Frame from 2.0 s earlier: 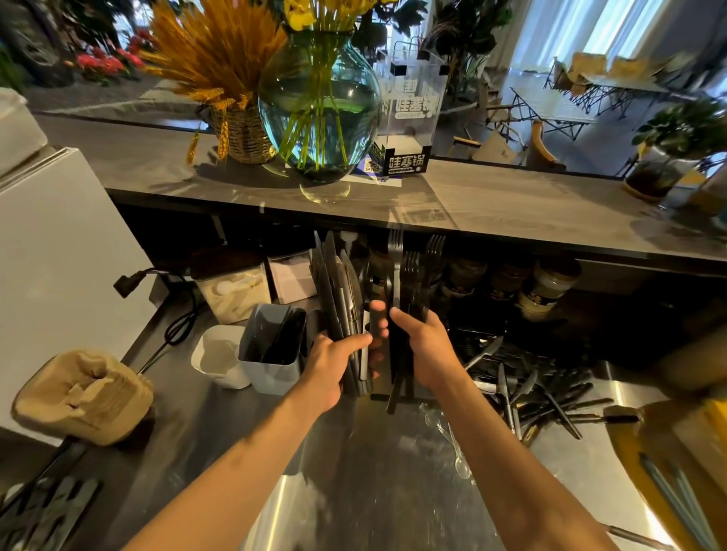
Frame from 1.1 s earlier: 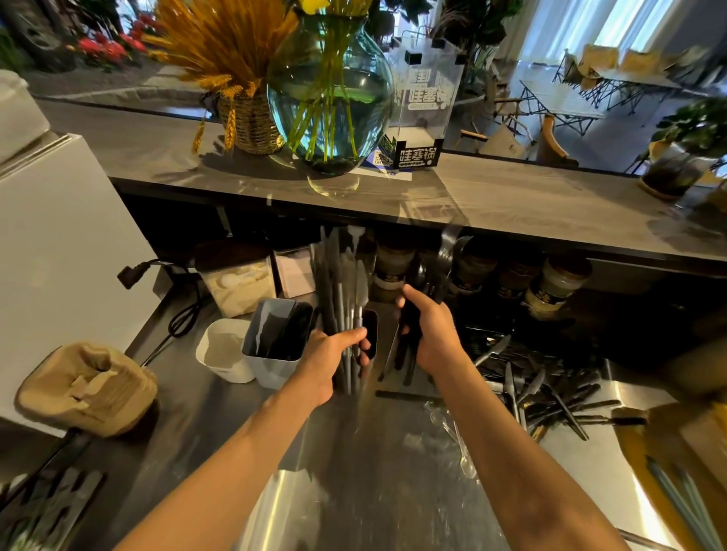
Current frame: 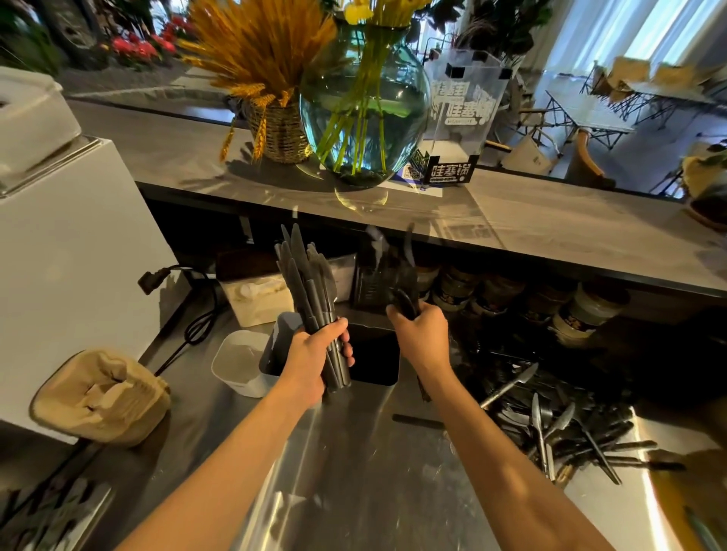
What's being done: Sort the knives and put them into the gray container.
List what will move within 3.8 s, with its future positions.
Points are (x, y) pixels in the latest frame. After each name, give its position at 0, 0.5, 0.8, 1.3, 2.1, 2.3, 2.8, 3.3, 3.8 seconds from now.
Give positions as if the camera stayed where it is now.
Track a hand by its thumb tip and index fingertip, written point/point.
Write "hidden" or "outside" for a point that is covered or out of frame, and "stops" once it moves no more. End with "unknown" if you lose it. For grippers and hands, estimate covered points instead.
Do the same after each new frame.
bunch of black plastic forks: (408, 309) (400, 300) (370, 349) stops
bunch of black plastic knives: (316, 307) (285, 300) (281, 300) (293, 299) (366, 337) (379, 340) (414, 345) (427, 343) (424, 340)
left hand: (347, 323)/(345, 326) (319, 313)/(320, 323) (315, 311)/(315, 318) (326, 312)/(326, 316) (379, 345)/(400, 356) (388, 352)/(408, 358) (422, 365)/(429, 367) (447, 358)/(425, 349) (422, 358)/(430, 358)
right hand: (391, 306)/(395, 317) (372, 297)/(378, 301) (367, 320)/(376, 303) (370, 312)/(372, 294) (377, 303)/(361, 318) (397, 313)/(375, 330) (425, 319)/(418, 313) (450, 316)/(433, 315) (455, 312)/(430, 318)

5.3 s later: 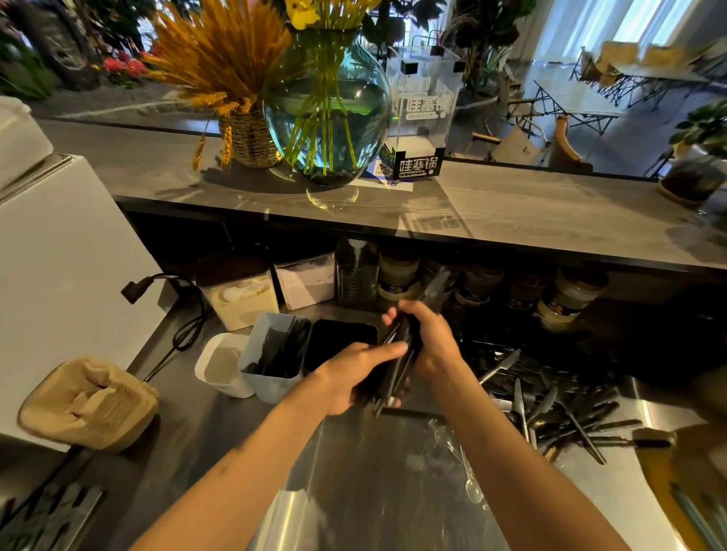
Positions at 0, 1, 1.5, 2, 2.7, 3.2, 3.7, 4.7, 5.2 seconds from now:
bunch of black plastic knives: (407, 339) (401, 326) (396, 355) (390, 359) (452, 287) (407, 301) (345, 302) (278, 340) (287, 345)
left hand: (407, 343)/(406, 361) (338, 257)/(361, 268) (384, 272)/(409, 294) (351, 252)/(387, 257) (361, 307)/(399, 316) (355, 323)/(381, 322) (254, 300)/(275, 300) (243, 295)/(267, 290) (262, 297)/(282, 286)
right hand: (396, 305)/(396, 306) (385, 355)/(391, 355) (380, 382)/(385, 385) (371, 375)/(369, 374) (423, 272)/(431, 282) (378, 296)/(386, 299) (314, 292)/(322, 296) (288, 299)/(274, 301) (302, 308)/(290, 301)

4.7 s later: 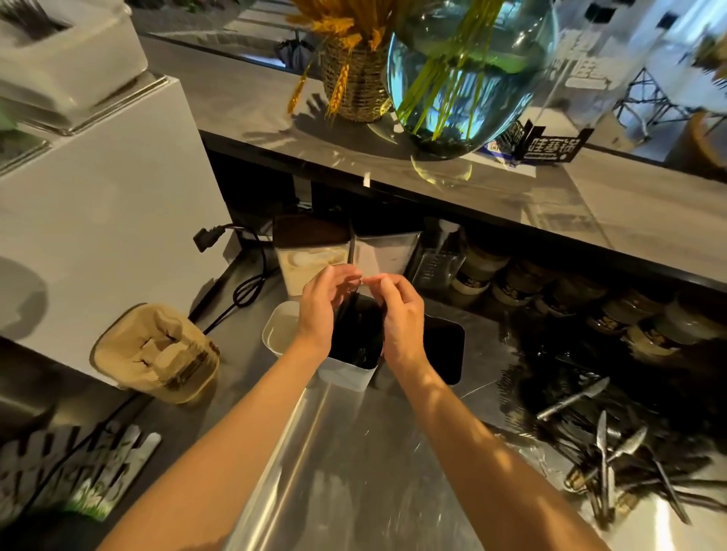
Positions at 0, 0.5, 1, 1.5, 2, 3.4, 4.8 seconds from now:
single black plastic fork: hidden hidden outside outside outside (677, 487) hidden
left hand: (331, 270)/(358, 269) (361, 280)/(381, 270) (560, 367)/(580, 365) (661, 544)/(676, 542) outside (608, 407)/(620, 407) (685, 439)/(636, 413)
right hand: (383, 284)/(368, 283) (398, 297)/(382, 285) (631, 391)/(612, 369) outside outside (663, 444)/(654, 431) outside

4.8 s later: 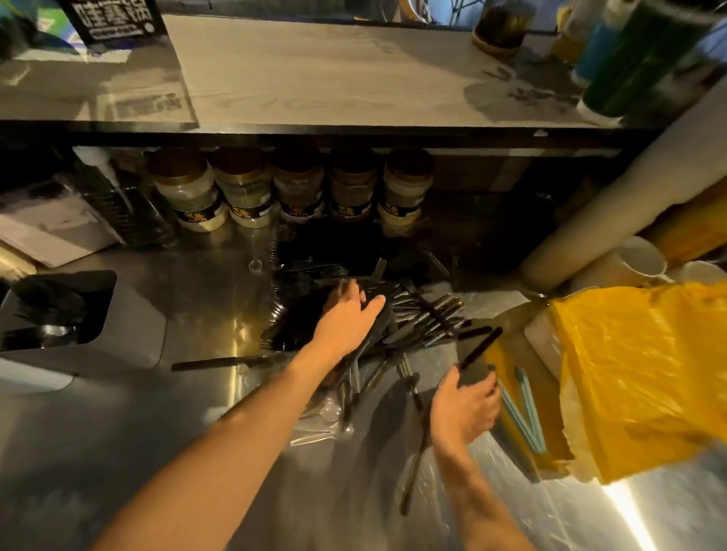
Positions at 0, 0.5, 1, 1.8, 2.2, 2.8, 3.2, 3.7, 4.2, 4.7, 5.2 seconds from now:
second bunch of black plastic knives: (403, 324) (418, 317) (410, 314) (416, 325) (413, 330) (414, 323) (393, 320) (397, 300) (429, 268) (368, 290) (348, 318)
left hand: (380, 293)/(356, 286) (406, 313)/(389, 280) (394, 293)/(392, 282) (385, 322)/(390, 292) (379, 297)/(392, 292) (333, 308)/(360, 324) (338, 301)/(354, 300) (333, 275)/(356, 284) (363, 260)/(380, 257) (341, 167)/(334, 153) (294, 189)/(328, 224)
right hand: (453, 370)/(490, 378) (421, 344)/(444, 345) (411, 310)/(408, 316) (399, 308)/(406, 328) (403, 318)/(408, 326) (408, 307)/(407, 309) (375, 307)/(375, 313) (374, 297)/(378, 301) (401, 268)/(408, 271) (345, 326)/(361, 343) (338, 347)/(344, 357)

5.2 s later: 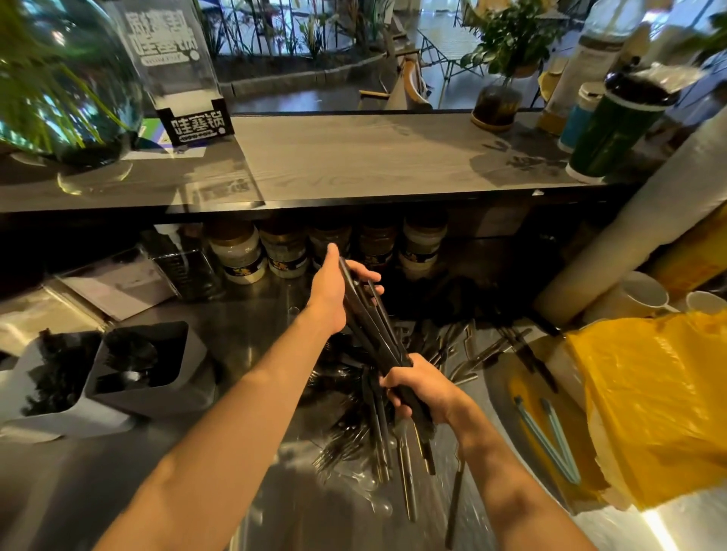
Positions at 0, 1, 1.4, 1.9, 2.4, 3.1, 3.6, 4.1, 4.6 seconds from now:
second bunch of black plastic knives: (389, 354) (389, 364) (419, 318) (445, 307) (395, 319) (358, 374) (319, 348) (346, 364) (390, 341)
left hand: (340, 248)/(369, 275) (359, 284)/(380, 292) (345, 285)/(369, 289) (345, 309)/(380, 313) (356, 287)/(387, 307) (329, 304)/(324, 322) (260, 318)/(268, 329) (307, 335)/(318, 347) (273, 344)/(303, 330)
right hand: (381, 382)/(387, 390) (373, 393)/(374, 388) (394, 333)/(401, 331) (408, 309)/(419, 309) (377, 348)/(383, 348) (344, 392)/(350, 403) (421, 354)/(377, 364) (361, 331)/(368, 344) (410, 318)/(428, 305)

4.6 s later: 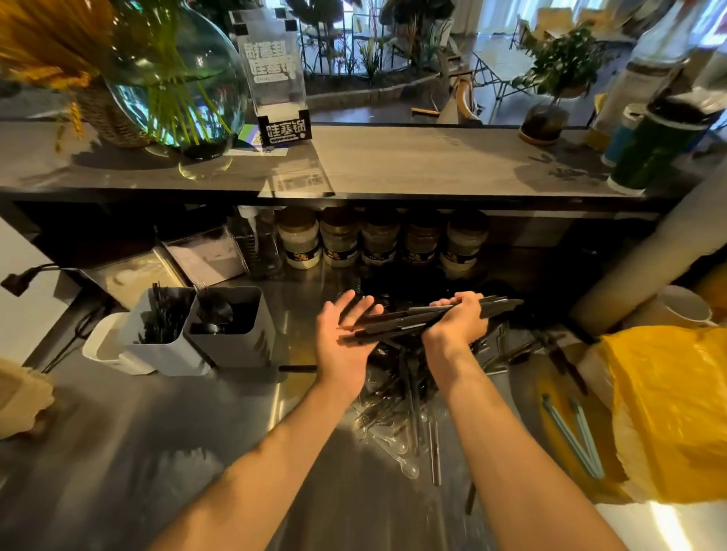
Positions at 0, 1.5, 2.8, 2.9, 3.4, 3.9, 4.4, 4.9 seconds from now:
second bunch of black plastic knives: (429, 318) (354, 325) (414, 282) (407, 290) (373, 306) (301, 307) (255, 297) (231, 290)
left hand: (337, 302)/(359, 297) (312, 257)/(343, 267) (398, 290)/(412, 317) (416, 320)/(414, 329) (385, 340)/(372, 335) (302, 328)/(294, 321) (248, 318)/(250, 306) (222, 304)/(224, 297)
right hand: (450, 298)/(466, 290) (330, 309)/(333, 305) (399, 264)/(388, 276) (393, 272)/(382, 282) (361, 287)/(350, 290) (299, 286)/(295, 280) (267, 280)/(263, 276) (240, 273)/(248, 266)

